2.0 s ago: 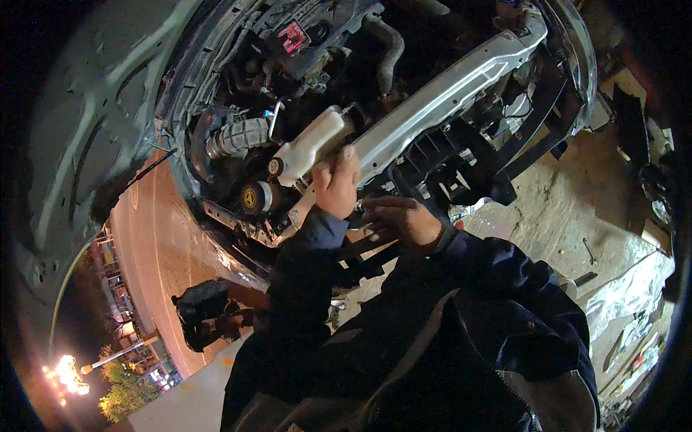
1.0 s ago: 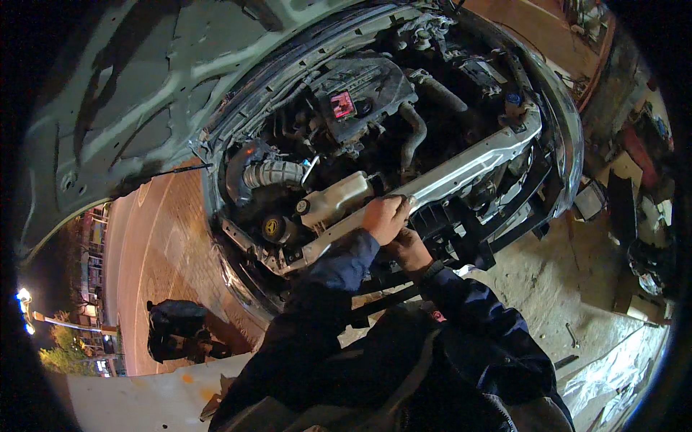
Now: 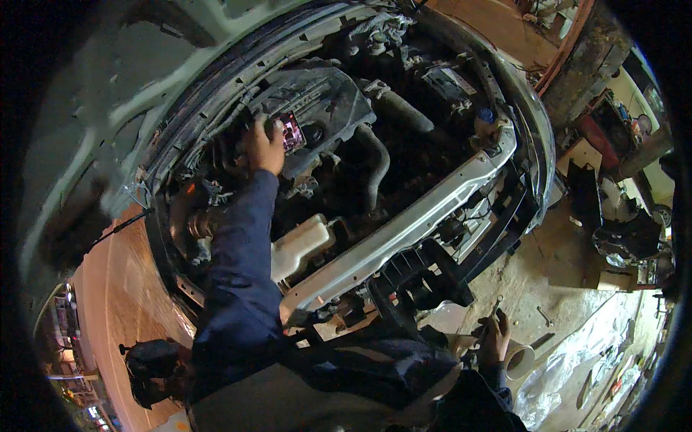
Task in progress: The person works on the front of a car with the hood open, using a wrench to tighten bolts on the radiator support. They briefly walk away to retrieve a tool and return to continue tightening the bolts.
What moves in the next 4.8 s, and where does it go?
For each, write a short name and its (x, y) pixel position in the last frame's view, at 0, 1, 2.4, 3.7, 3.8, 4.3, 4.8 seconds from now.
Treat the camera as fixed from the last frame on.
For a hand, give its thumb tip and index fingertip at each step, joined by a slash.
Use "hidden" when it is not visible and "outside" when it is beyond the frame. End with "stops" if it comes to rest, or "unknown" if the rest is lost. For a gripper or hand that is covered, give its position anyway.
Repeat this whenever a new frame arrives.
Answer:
metal socket wrench: (490, 321) (521, 231) (476, 215) (468, 201) (468, 202) (469, 212) (459, 221)
left hand: (278, 123)/(267, 115) (448, 241)/(441, 221) (453, 242)/(446, 217) (450, 242)/(445, 218) (449, 242)/(445, 218) (449, 243)/(443, 223) (456, 247)/(450, 233)
right hand: (494, 315)/(488, 312) (522, 224)/(509, 228) (466, 216)/(465, 212) (475, 193)/(468, 197) (477, 194)/(470, 199) (463, 217)/(465, 212) (456, 223)/(458, 219)

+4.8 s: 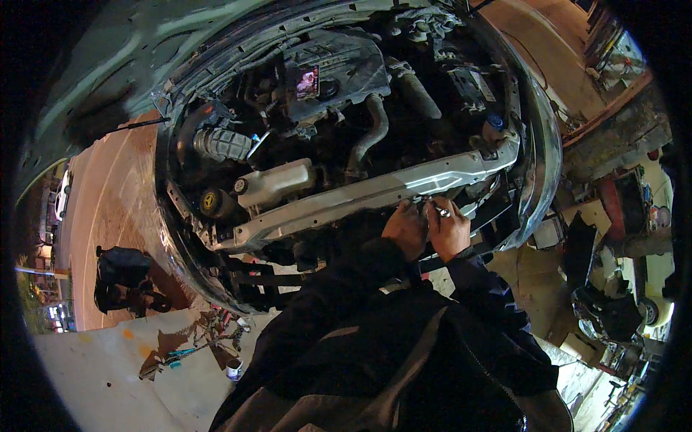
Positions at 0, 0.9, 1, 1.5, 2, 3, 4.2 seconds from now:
metal socket wrench: (432, 206) (447, 197) (447, 201) (449, 193) (449, 201) (455, 195) (441, 197)
left hand: (425, 235)/(425, 220) (419, 228)/(421, 205) (419, 228)/(422, 207) (422, 225)/(423, 208) (421, 228)/(424, 206) (422, 226)/(422, 204) (424, 229)/(424, 212)
right hand: (429, 207)/(433, 204) (444, 200)/(446, 199) (438, 203)/(441, 201) (455, 188)/(451, 189) (446, 204)/(450, 200) (458, 191)/(455, 192) (442, 199)/(445, 198)

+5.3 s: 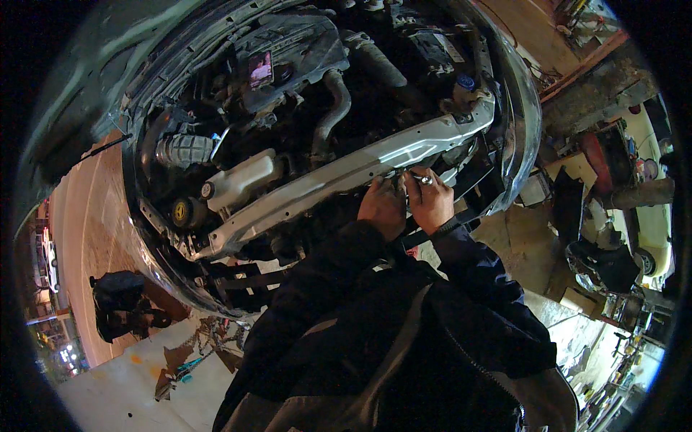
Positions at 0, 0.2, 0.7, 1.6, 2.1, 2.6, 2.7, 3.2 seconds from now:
metal socket wrench: (414, 177) (418, 167) (435, 161) (418, 176) (418, 169) (441, 157) (442, 160) (417, 170)
right hand: (407, 178)/(413, 174) (418, 164)/(422, 164) (441, 156)/(439, 156) (410, 177)/(415, 175) (419, 167)/(422, 167) (446, 149)/(441, 152) (443, 154)/(441, 157) (412, 171)/(417, 171)

